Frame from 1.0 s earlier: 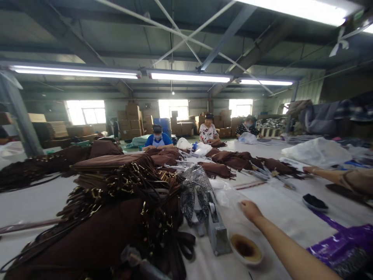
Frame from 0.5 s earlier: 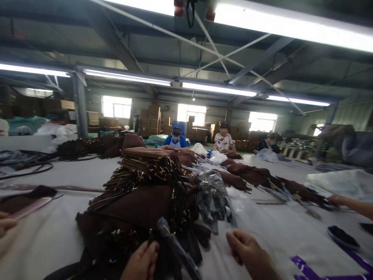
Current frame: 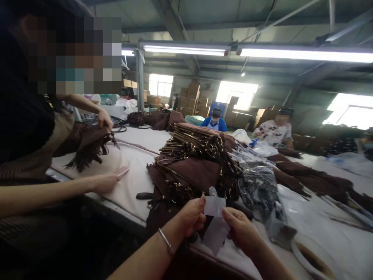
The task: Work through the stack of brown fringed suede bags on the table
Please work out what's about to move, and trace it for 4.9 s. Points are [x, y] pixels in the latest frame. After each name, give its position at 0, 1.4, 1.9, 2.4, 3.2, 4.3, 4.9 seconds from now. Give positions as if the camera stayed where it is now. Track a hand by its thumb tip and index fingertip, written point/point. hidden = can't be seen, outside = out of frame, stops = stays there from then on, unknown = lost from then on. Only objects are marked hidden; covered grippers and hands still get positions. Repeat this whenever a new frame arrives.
translucent plastic strip: [214, 207] hidden [221, 209] [219, 206] [209, 239] [206, 241] [209, 241]
right hand: [223, 209]/[222, 223] [296, 201]/[296, 205] [318, 228]/[315, 222] [226, 206]/[222, 211] [208, 228]/[207, 231] [206, 228]/[205, 231] [208, 225]/[206, 227]

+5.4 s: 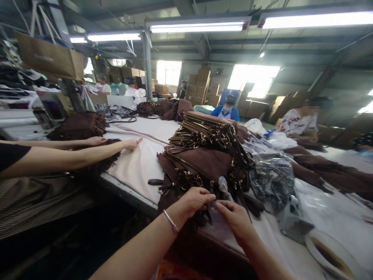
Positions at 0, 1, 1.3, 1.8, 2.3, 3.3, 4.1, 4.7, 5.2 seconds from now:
translucent plastic strip: [217, 216] [217, 224] [217, 224] [212, 213] [209, 209] [207, 196] [205, 187] [205, 184] [208, 187]
left hand: [218, 198]/[214, 200] [216, 195]/[213, 197] [216, 196]/[213, 197] [209, 195]/[209, 198] [210, 190]/[209, 194] [213, 183]/[212, 190] [210, 188]/[211, 192] [208, 189]/[209, 190] [209, 185]/[208, 193]
right hand: [217, 204]/[214, 205] [217, 211]/[216, 210] [217, 210]/[216, 209] [213, 201]/[213, 200] [215, 200]/[211, 203] [219, 192]/[217, 187] [212, 187]/[208, 187] [209, 182]/[210, 187] [211, 187]/[209, 186]

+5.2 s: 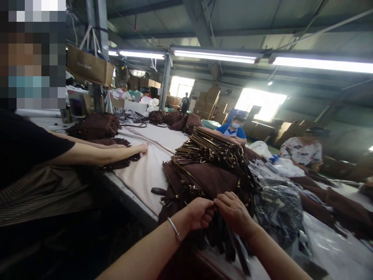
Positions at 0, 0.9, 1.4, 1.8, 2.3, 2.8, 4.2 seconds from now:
right hand: [217, 205]/[214, 204] [316, 246]/[314, 252] unknown

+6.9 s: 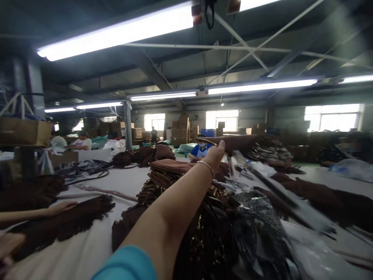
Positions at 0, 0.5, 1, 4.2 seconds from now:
brown suede bag with wrist strap: hidden [156, 232] [146, 241] [139, 265]
left hand: [231, 139]/[237, 147] [179, 271]/[185, 263] [124, 245]/[128, 247] outside

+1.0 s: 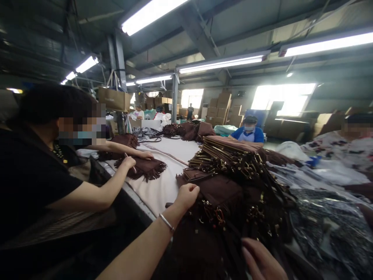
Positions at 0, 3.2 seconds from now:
brown suede bag with wrist strap: [214, 191] [211, 203]
left hand: [199, 188]/[200, 190] [216, 247]/[222, 252]
right hand: [244, 254]/[241, 245] outside

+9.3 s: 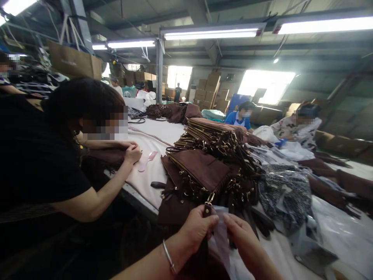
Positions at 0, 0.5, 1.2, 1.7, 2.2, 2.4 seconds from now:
translucent plastic strip: [221, 232] [232, 259] [230, 270] [225, 264] outside [224, 271]
left hand: [221, 218]/[216, 216] [216, 256]/[219, 255] [223, 219]/[224, 219] [227, 227]/[229, 226] [213, 198]/[217, 209] [216, 198]/[215, 200]
right hand: [225, 213]/[219, 220] [228, 232]/[230, 242] [226, 248]/[225, 257] [225, 247]/[221, 246] [222, 253]/[223, 267] [222, 242]/[219, 253]

